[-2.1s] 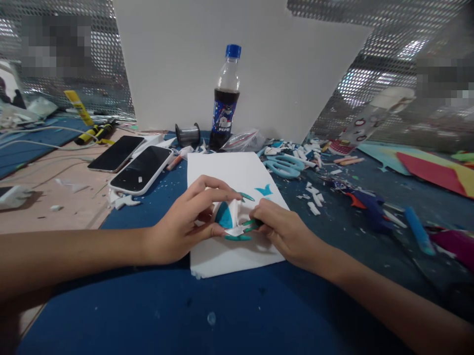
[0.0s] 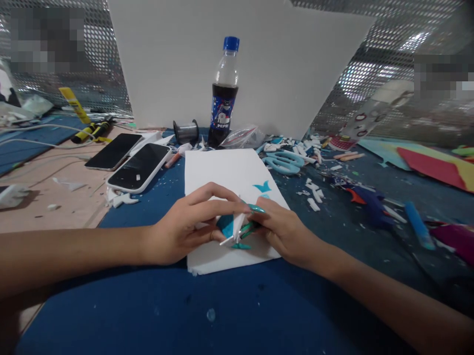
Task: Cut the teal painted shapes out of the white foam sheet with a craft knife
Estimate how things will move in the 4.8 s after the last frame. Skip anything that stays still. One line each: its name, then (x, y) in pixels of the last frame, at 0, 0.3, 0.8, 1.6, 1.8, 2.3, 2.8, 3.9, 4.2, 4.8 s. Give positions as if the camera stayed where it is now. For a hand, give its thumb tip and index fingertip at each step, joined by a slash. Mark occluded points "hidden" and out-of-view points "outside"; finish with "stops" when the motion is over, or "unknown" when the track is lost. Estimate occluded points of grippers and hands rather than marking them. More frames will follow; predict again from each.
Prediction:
green-handled craft knife: (246, 229) (247, 225) (247, 225) (248, 227) (248, 227) (249, 227) (249, 231) (249, 231) (254, 217) (253, 217)
small foam piece with teal rounded triangle: (230, 226) (230, 224) (230, 227) (231, 232) (231, 232) (230, 236) (232, 237) (233, 238) (233, 219) (229, 218)
left hand: (230, 228)/(249, 214) (225, 223)/(245, 213) (217, 216)/(245, 215) (218, 221)/(247, 222) (217, 220)/(248, 221) (221, 229)/(252, 219) (227, 228)/(245, 221) (221, 229)/(252, 229) (238, 248)/(252, 190) (229, 242)/(240, 199)

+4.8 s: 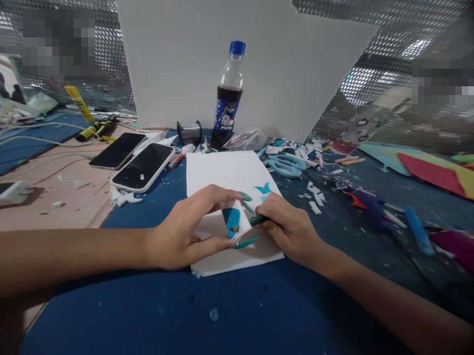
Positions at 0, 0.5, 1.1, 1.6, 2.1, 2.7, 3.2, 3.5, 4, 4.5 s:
left hand: (234, 243)/(246, 202) (236, 249)/(244, 201) (236, 243)/(233, 212) (237, 244)/(237, 213) (238, 246)/(240, 212) (237, 239)/(244, 210) (240, 244)/(240, 199) (239, 244)/(242, 201) (239, 245)/(240, 208) (239, 245)/(242, 210)

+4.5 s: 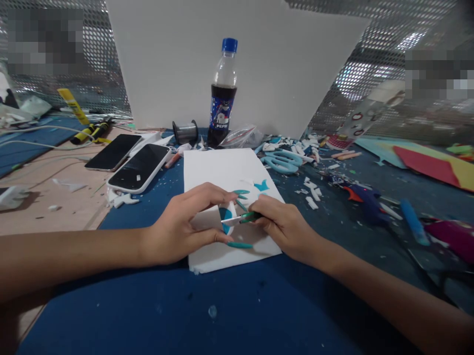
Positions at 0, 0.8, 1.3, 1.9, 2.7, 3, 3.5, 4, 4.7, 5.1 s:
green-handled craft knife: (247, 217) (246, 217) (255, 207) (249, 215) (264, 179) (262, 186) (250, 216) (252, 207) (247, 213) (249, 213)
small foam piece with teal rounded triangle: (227, 219) (228, 219) (228, 217) (226, 218) (218, 208) (219, 209) (225, 216) (228, 213) (227, 204) (226, 203)
left hand: (235, 241)/(237, 207) (234, 242)/(235, 208) (237, 236)/(238, 201) (236, 242)/(229, 200) (233, 221)/(223, 193) (235, 225)/(217, 197) (238, 239)/(231, 201) (235, 228)/(238, 194) (224, 215)/(238, 191) (223, 209)/(236, 189)
right hand: (257, 214)/(253, 221) (255, 212)/(251, 221) (256, 207)/(257, 217) (255, 210)/(256, 221) (268, 188)/(267, 188) (263, 194)/(258, 193) (253, 214)/(238, 219) (256, 209)/(246, 211) (257, 210)/(246, 213) (260, 210)/(250, 214)

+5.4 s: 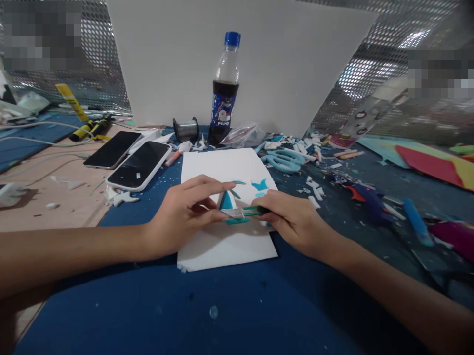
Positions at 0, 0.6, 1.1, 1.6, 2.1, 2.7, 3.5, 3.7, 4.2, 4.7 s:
left hand: (223, 207)/(239, 188) (219, 208)/(239, 191) (219, 209)/(237, 193) (219, 209)/(240, 192) (222, 213)/(240, 195) (222, 209)/(238, 194) (218, 211)/(239, 200) (218, 213)/(239, 199) (219, 214)/(241, 200) (224, 216)/(243, 201)

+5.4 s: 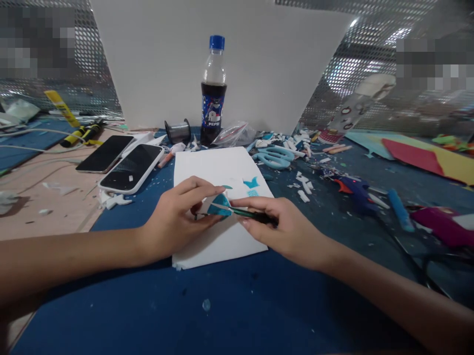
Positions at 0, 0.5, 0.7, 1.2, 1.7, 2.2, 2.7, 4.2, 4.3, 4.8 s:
green-handled craft knife: (246, 213) (242, 216) (246, 211) (252, 193) (241, 207) (239, 210) (239, 208) (245, 195) (248, 189) (279, 163)
right hand: (240, 222)/(225, 208) (246, 225)/(232, 231) (245, 217)/(228, 215) (252, 193)/(250, 204) (248, 207)/(247, 214) (247, 210)/(244, 217) (247, 210)/(246, 218) (257, 193)/(253, 209) (253, 194)/(256, 206) (266, 169)/(268, 197)

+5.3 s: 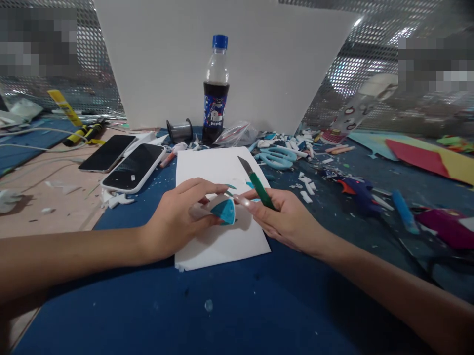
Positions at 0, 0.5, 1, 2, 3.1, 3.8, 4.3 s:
green-handled craft knife: (257, 184) (260, 188) (265, 185) (264, 192) (244, 218) (241, 220) (240, 221)
small foam piece with teal rounded triangle: (224, 209) (226, 208) (230, 205) (228, 218) (219, 208) (221, 214) (221, 217)
left hand: (220, 212)/(226, 192) (227, 225)/(230, 186) (227, 220)/(230, 182) (227, 226)/(241, 175) (226, 226)/(234, 189) (222, 227)/(232, 203) (219, 224)/(229, 208)
right hand: (241, 201)/(237, 205) (236, 207)/(232, 211) (241, 203)/(238, 211) (238, 204)/(244, 232) (246, 210)/(252, 222) (246, 212)/(249, 224) (245, 214)/(248, 226)

